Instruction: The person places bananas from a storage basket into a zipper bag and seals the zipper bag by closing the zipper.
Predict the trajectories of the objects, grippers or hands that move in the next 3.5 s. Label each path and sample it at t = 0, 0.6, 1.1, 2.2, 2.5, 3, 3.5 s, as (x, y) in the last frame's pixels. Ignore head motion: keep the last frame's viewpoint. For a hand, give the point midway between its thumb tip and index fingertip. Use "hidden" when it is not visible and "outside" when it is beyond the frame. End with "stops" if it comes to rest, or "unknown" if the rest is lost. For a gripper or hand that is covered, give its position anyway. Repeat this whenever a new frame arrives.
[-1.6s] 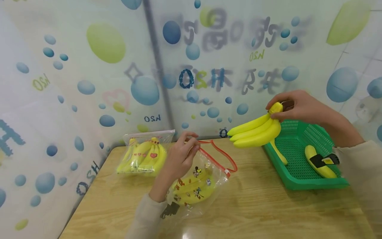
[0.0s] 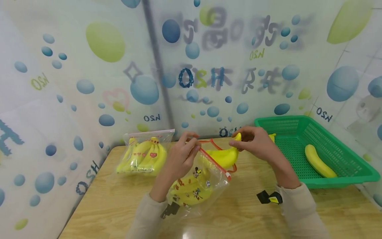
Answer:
bunch of yellow bananas: (222, 157) (215, 164) (210, 165) (202, 170) (202, 172) (200, 173) (197, 176)
right hand: (229, 141) (222, 150) (217, 153) (208, 160) (207, 161) (205, 162) (203, 164)

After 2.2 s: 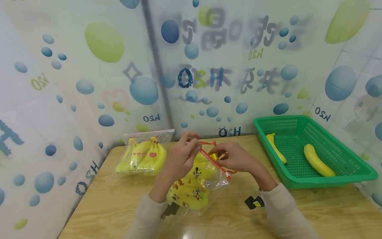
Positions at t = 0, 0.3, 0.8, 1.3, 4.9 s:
bunch of yellow bananas: (202, 170) (201, 171) (200, 172) (196, 176) hidden

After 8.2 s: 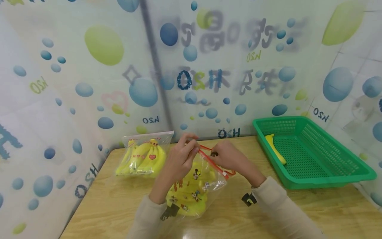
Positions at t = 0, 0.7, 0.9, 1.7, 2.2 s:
right hand: (212, 158) (203, 161) (204, 161) (208, 156) (235, 133)

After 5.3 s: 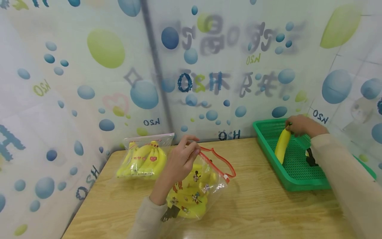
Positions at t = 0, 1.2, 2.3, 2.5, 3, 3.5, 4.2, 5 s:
single yellow banana with stem: (282, 145) (246, 134) (213, 165) (207, 171) (205, 173) hidden hidden hidden
clear cartoon-print bag with red zipper: (194, 185) (194, 185) (194, 184) (194, 184) (194, 184) (194, 185) (198, 183) (210, 179)
right hand: (284, 128) (260, 117) (215, 159) (209, 163) (209, 162) (224, 183) (225, 159) (228, 140)

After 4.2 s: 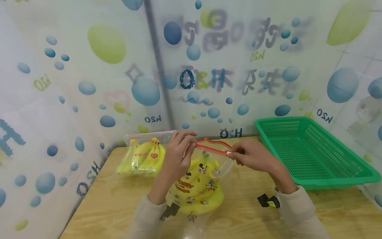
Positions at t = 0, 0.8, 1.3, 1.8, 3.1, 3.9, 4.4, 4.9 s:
clear cartoon-print bag with red zipper: (200, 182) (212, 178) (214, 179) (218, 180) (218, 179) (221, 177) stops
left hand: (193, 145) (193, 150) (213, 146) (231, 139) (220, 141) (216, 142) (218, 144) (213, 145)
right hand: (227, 158) (231, 138) (232, 140) (234, 140) (244, 138) (237, 139) (224, 142) (227, 143)

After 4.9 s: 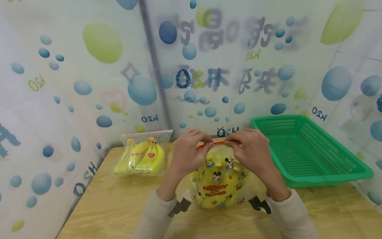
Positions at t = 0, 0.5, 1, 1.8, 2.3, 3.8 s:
left hand: (209, 144) (203, 145) (193, 144) (197, 143) (192, 142) (195, 173)
right hand: (222, 141) (224, 143) (228, 142) (209, 143) (209, 142) (229, 134)

